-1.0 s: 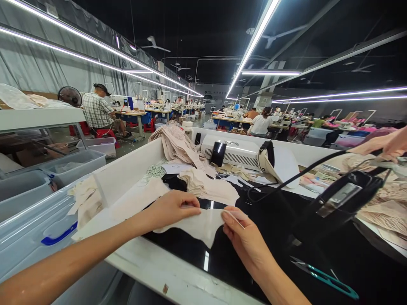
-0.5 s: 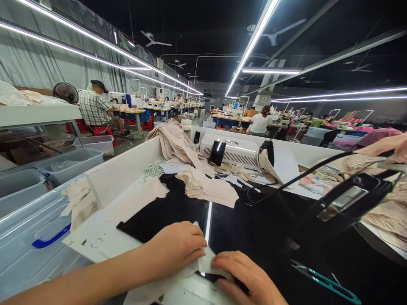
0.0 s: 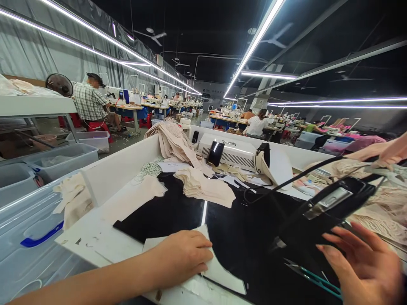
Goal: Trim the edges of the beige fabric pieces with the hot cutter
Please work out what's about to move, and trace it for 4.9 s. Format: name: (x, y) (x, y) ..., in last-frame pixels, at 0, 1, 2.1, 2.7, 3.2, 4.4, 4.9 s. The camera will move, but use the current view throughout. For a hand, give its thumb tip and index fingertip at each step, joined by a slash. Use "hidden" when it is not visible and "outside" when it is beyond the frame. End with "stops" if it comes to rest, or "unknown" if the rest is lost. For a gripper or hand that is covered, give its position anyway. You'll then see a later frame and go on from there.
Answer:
black hot cutter: (326, 208) (267, 189) (268, 190) (268, 189) (275, 189) (263, 189) hidden
beige fabric piece: (203, 263) (205, 274) (201, 275) (201, 276) (200, 275) (199, 276) (208, 270)
left hand: (208, 268)/(206, 264) (212, 259)/(213, 271) (215, 260)/(216, 261) (217, 262)/(215, 259) (216, 258)/(213, 260) (220, 261)/(216, 253) (218, 262)/(211, 265)

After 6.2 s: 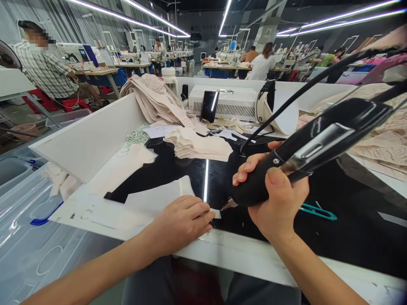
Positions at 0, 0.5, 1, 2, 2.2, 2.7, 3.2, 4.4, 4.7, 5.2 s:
black hot cutter: (312, 151) (311, 152) (316, 160) (276, 155) (277, 152) (289, 156) (282, 161) (293, 140) (289, 139) (283, 145)
beige fabric piece: (169, 200) (168, 200) (169, 199) (175, 196) (174, 196) (174, 195) (174, 195) (188, 201) (182, 219) (174, 218)
left hand: (212, 224)/(212, 217) (213, 224)/(213, 216) (212, 222)/(212, 216) (205, 223)/(209, 216) (206, 222)/(208, 216) (204, 222)/(207, 216) (204, 221)/(207, 216) (184, 208)/(189, 209) (192, 202)/(198, 201) (201, 214)/(214, 202)
right hand: (263, 163)/(267, 153) (263, 165)/(274, 150) (262, 172)/(274, 157) (236, 161)/(255, 147) (240, 160)/(258, 147) (247, 161)/(267, 148) (242, 169)/(258, 155) (255, 145)/(268, 143) (251, 143)/(259, 144) (248, 153)/(250, 151)

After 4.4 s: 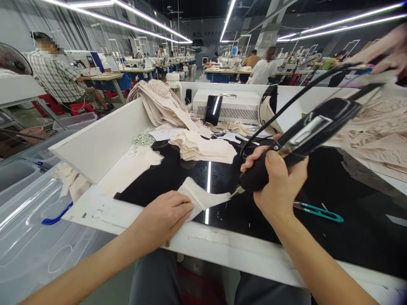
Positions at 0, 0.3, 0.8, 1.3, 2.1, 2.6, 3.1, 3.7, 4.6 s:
black hot cutter: (299, 142) (295, 142) (289, 147) (283, 150) (278, 155) (304, 147) (301, 160) (287, 182) (256, 131)
beige fabric piece: (194, 202) (189, 220) (181, 219) (180, 219) (179, 221) (192, 211) (195, 210) (198, 213) (200, 217)
left hand: (191, 209)/(195, 210) (198, 203)/(204, 202) (207, 215)/(219, 204) (206, 217)/(218, 205) (207, 217)/(223, 201) (193, 207)/(197, 209) (202, 191)/(208, 191) (202, 196)/(207, 199) (202, 197)/(207, 198)
right hand: (262, 147)/(274, 146) (259, 145)/(265, 146) (255, 155)/(256, 153) (250, 161)/(249, 155) (239, 170)/(244, 158) (256, 159)/(263, 154) (258, 168)/(269, 154) (271, 176)/(282, 157) (226, 138)/(239, 137)

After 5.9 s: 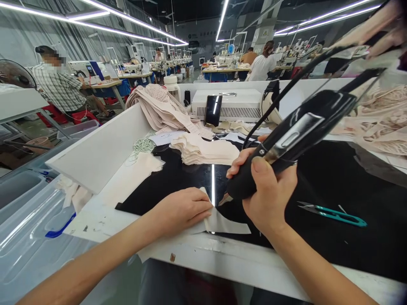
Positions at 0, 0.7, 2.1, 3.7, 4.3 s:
black hot cutter: (291, 142) (270, 147) (332, 158) (333, 128) (333, 128)
beige fabric piece: (200, 222) (200, 221) (189, 208) (188, 220) (210, 142)
left hand: (212, 213)/(211, 212) (208, 216)/(212, 214) (217, 227)/(219, 225) (213, 191)/(210, 195) (197, 124)/(200, 122)
right hand: (248, 155)/(257, 150) (236, 159)/(244, 157) (282, 177)/(293, 165) unknown

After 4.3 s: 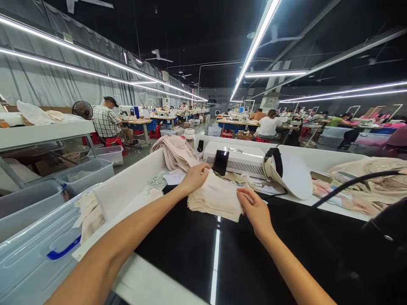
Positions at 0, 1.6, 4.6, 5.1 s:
beige fabric piece: (218, 190) (205, 198) (212, 199) (212, 199)
left hand: (207, 172)/(210, 170) (201, 193)/(204, 188) (214, 296)/(195, 304) outside
right hand: (235, 189)/(234, 193) (205, 198)/(209, 191) unknown

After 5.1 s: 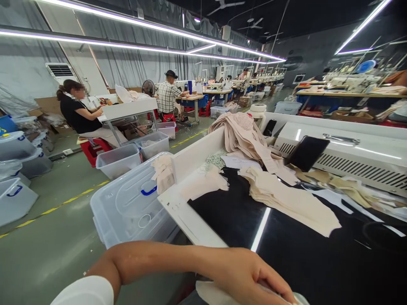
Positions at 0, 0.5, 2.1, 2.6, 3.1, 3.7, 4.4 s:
beige fabric piece: (216, 294) (267, 263) (248, 232) (247, 231) (250, 233) stops
left hand: outside (250, 233)/(245, 231) (268, 279)/(274, 270) (287, 292)/(276, 290) (290, 295)/(285, 296) (283, 290)/(285, 294) (280, 294)/(285, 291)

